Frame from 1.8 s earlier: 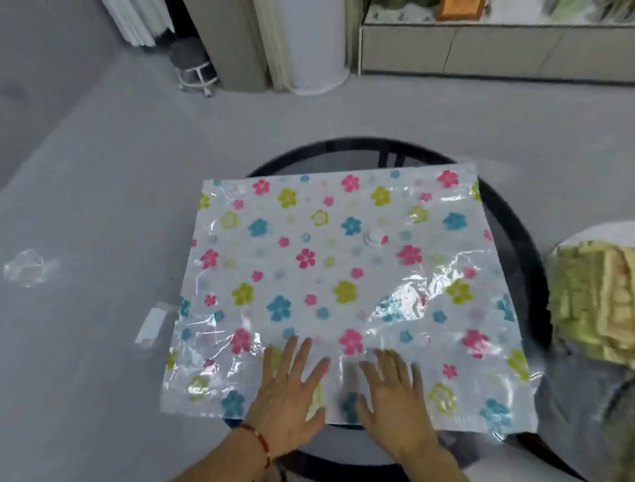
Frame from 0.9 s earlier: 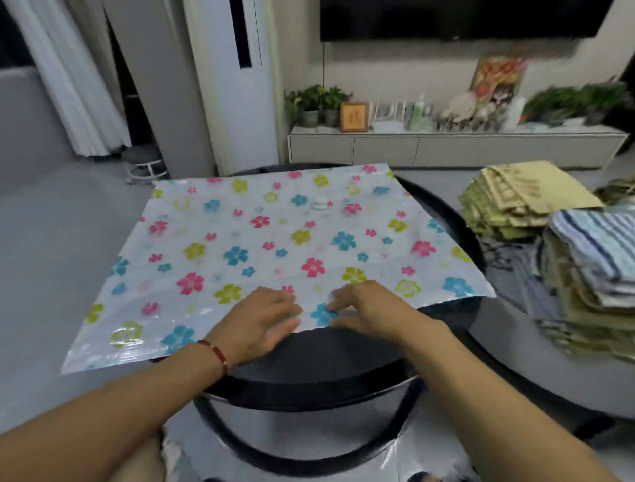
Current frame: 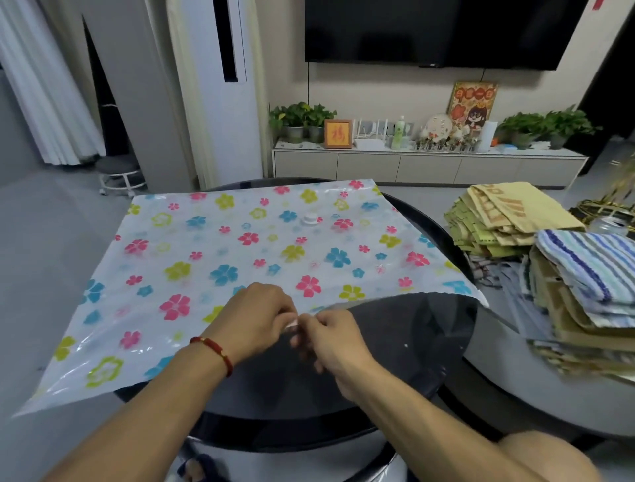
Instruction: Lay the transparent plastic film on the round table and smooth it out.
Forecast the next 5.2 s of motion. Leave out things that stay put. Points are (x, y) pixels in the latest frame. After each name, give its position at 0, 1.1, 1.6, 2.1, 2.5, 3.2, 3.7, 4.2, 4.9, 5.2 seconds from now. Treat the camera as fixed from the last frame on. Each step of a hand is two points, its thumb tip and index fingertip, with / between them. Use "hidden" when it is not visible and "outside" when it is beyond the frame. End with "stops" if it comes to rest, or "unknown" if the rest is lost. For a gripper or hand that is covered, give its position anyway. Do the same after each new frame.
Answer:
flower-print clear plastic bag: (258, 258) (261, 250) (263, 259) (282, 261) (280, 260) (287, 270) (296, 273) (306, 273) (315, 273) (315, 278)
left hand: (294, 309)/(295, 316) (270, 277)/(285, 260) (319, 297)/(301, 244) (313, 297)/(290, 244) (313, 310)/(298, 256) (284, 311)/(305, 298) (222, 270)/(241, 273) (172, 259)/(199, 255) (141, 264)/(163, 254) (119, 257)/(149, 239)
right hand: (304, 319)/(293, 338) (325, 356)/(322, 299) (345, 352)/(356, 310) (392, 343)/(390, 292) (418, 304)/(411, 268) (303, 356)/(289, 345) (300, 371)/(305, 365) (273, 404)/(268, 421) (203, 405)/(207, 402) (170, 421)/(147, 436)

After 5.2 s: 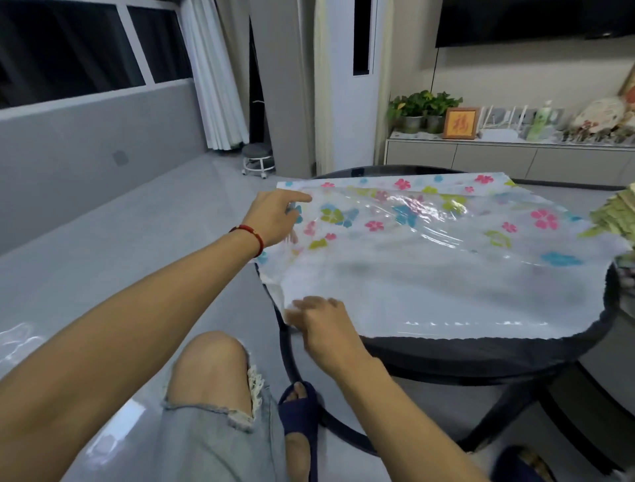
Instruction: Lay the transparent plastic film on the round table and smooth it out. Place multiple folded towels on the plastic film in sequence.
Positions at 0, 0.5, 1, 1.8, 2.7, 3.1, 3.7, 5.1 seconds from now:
flower-print clear plastic bag: (427, 253) (415, 245) (414, 256) (427, 252) (429, 250) (420, 245) (433, 251) (430, 254)
blue and white striped towel: outside outside outside outside (491, 203) stops
mustard brown towel: outside outside outside outside outside outside outside (514, 228)
left hand: (289, 208)/(307, 199) (400, 271)/(431, 257) (473, 257)/(488, 201) (485, 254)/(492, 190) (460, 229)/(512, 169) (495, 229)/(516, 167) (503, 244)/(522, 174) (496, 253)/(524, 171)
right hand: (312, 326)/(299, 328) (422, 307)/(437, 285) outside/(633, 248) outside (494, 212)/(491, 207) (529, 249)/(516, 248) outside (533, 243)/(546, 236)

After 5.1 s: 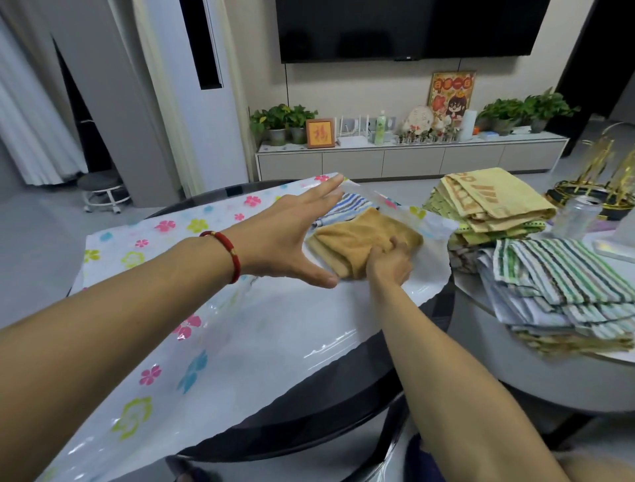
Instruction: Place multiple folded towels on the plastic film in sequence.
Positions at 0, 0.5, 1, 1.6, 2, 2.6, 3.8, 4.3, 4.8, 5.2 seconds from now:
flower-print clear plastic bag: (273, 298) (272, 296) (276, 299) (259, 292) (250, 291) (277, 289) (250, 290) (249, 276) (227, 275) (241, 283)
mustard brown towel: (359, 241) (353, 245) (267, 260) (258, 251) (253, 245) stops
green and white striped towel: (566, 281) (566, 281) (566, 281) (566, 281) (566, 281) (566, 281) (349, 421) (178, 236) (164, 263) (163, 274)
left hand: (338, 281)/(347, 186) (333, 266)/(340, 171) (328, 229)/(326, 150) (327, 200)/(326, 142) (321, 202)/(323, 149) (339, 252)/(349, 199) (186, 353)/(211, 268) (135, 302)/(178, 165) (123, 310)/(163, 174) (168, 310)/(193, 204)
right hand: (383, 247)/(393, 238) (365, 236)/(372, 230) (271, 260)/(279, 242) (258, 261)/(278, 245) (261, 263)/(263, 249) (507, 274)/(499, 279) (365, 368)/(335, 335) (156, 241)/(161, 218) (135, 287)/(143, 283) (191, 318)/(169, 313)

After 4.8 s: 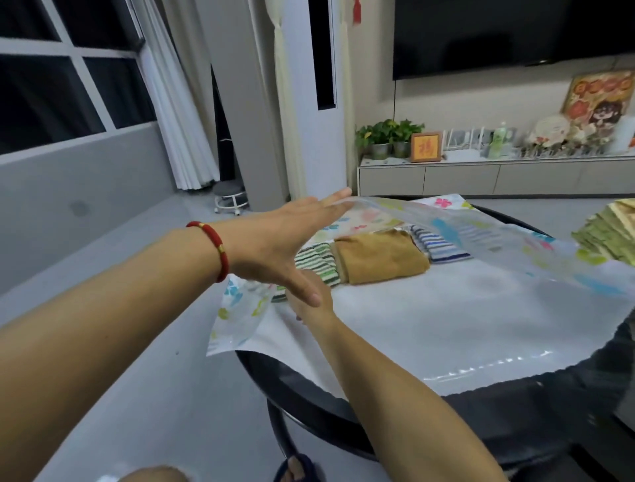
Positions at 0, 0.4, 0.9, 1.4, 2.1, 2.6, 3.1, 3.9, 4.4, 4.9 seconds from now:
flower-print clear plastic bag: (407, 288) (413, 297) (385, 293) (422, 301) (405, 300) (407, 283) (418, 301) (450, 310) (412, 315) (421, 301)
green and white striped towel: (313, 266) (328, 279) stops
light grey towel: outside outside outside outside outside (459, 230) (471, 242) stops
yellow towel with orange lettering: outside outside outside outside outside outside outside outside outside (393, 259)
left hand: (322, 305)/(356, 195) (350, 311)/(373, 222) (463, 355)/(488, 319) (485, 348)/(508, 311) (475, 257)/(528, 180) (472, 229)/(514, 148) (484, 259)/(522, 194) (537, 300)/(561, 245) (424, 313)/(433, 268) (400, 257)/(443, 173)
right hand: (286, 283)/(288, 280) (335, 318)/(314, 310) outside outside outside (459, 235)/(467, 223) (476, 258)/(472, 239) outside outside (410, 253)/(403, 224)

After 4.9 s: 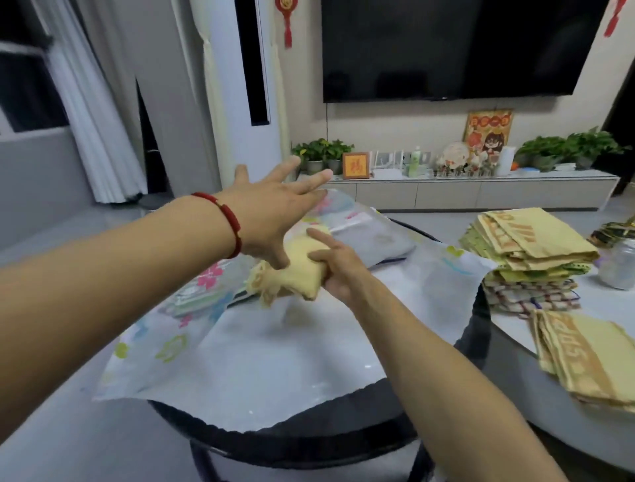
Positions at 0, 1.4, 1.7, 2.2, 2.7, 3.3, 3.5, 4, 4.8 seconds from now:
flower-print clear plastic bag: (308, 303) (335, 314) (331, 314) (309, 312) (300, 290) (309, 309) (300, 308) (340, 296) (324, 308)
yellow towel with orange lettering: (296, 266) (316, 256) stops
yellow towel with orange lettering: (587, 356) (583, 356) (581, 370) (372, 375) (235, 253) (197, 276) stops
yellow towel with orange lettering: (536, 235) (536, 235) (536, 235) (536, 235) (536, 235) (536, 235) (536, 235) (514, 231) (450, 356)
left hand: (289, 263)/(324, 187) (374, 289)/(394, 237) (351, 305)/(364, 278) (226, 329)/(253, 267) (204, 289)/(240, 195) (302, 320)/(340, 268) (342, 329)/(369, 298) (370, 269)/(380, 218) (362, 242)/(383, 183)
right hand: (312, 260)/(307, 234) (607, 362)/(619, 338) (586, 352)/(571, 333) (386, 346)/(368, 322) (209, 266)/(215, 250) (370, 350)/(358, 353) (494, 286)/(484, 294) (523, 236)/(547, 226) (461, 308)/(433, 297)

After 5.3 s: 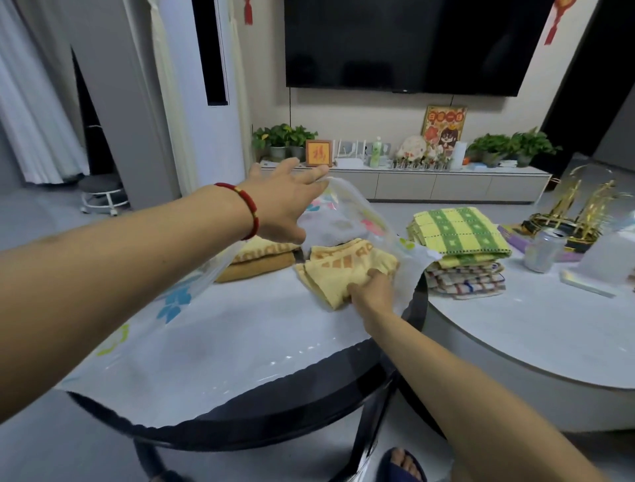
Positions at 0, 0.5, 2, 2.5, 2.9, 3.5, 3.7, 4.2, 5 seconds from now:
flower-print clear plastic bag: (263, 288) (270, 298) (245, 293) (244, 290) (253, 286) (293, 273) (285, 272) (215, 296) (237, 299)
green and yellow checked towel: (459, 233) (459, 233) (260, 287) (266, 309) stops
yellow towel with orange lettering: hidden hidden (448, 239) (448, 239) (448, 239) (444, 233) (449, 234) (429, 410) (145, 338)
left hand: (304, 232)/(327, 175) (345, 261)/(362, 227) (230, 244)/(234, 196) (251, 274)/(262, 240) (334, 288)/(353, 260) (346, 265)/(356, 245) (334, 267)/(327, 260) (182, 308)/(203, 270) (168, 285)/(218, 240)
right hand: (358, 289)/(366, 275) (482, 242)/(473, 252) (277, 308)/(282, 291) (270, 324)/(265, 304) (474, 259)/(462, 266) (459, 243)/(462, 237) (469, 232)/(470, 214) (451, 330)/(428, 319) (174, 348)/(173, 330)

